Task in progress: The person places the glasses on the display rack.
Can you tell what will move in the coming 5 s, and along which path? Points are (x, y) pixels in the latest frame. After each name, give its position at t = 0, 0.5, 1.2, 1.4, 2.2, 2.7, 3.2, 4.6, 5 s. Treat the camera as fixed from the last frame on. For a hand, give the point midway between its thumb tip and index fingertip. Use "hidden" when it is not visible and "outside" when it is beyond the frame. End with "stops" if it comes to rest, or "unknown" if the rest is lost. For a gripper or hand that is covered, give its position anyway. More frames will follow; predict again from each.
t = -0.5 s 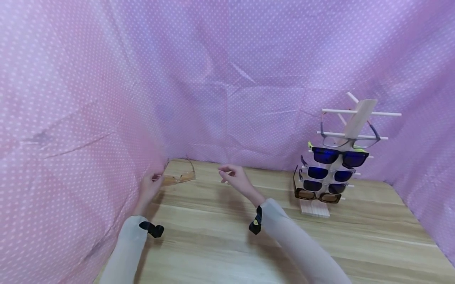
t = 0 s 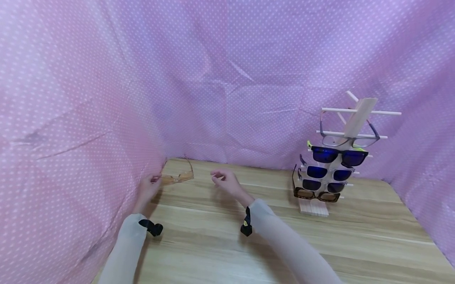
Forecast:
amber-tinted rimless glasses: (177, 178) (178, 178) (184, 180) (188, 183) (200, 190) (207, 184) (217, 178) (243, 162) (251, 158)
left hand: (157, 178) (157, 180) (163, 185) (167, 187) (180, 190) (186, 183) (195, 177) (214, 160) (220, 157)
right hand: (210, 177) (208, 181) (209, 184) (210, 185) (214, 188) (221, 183) (231, 175) (262, 160) (274, 157)

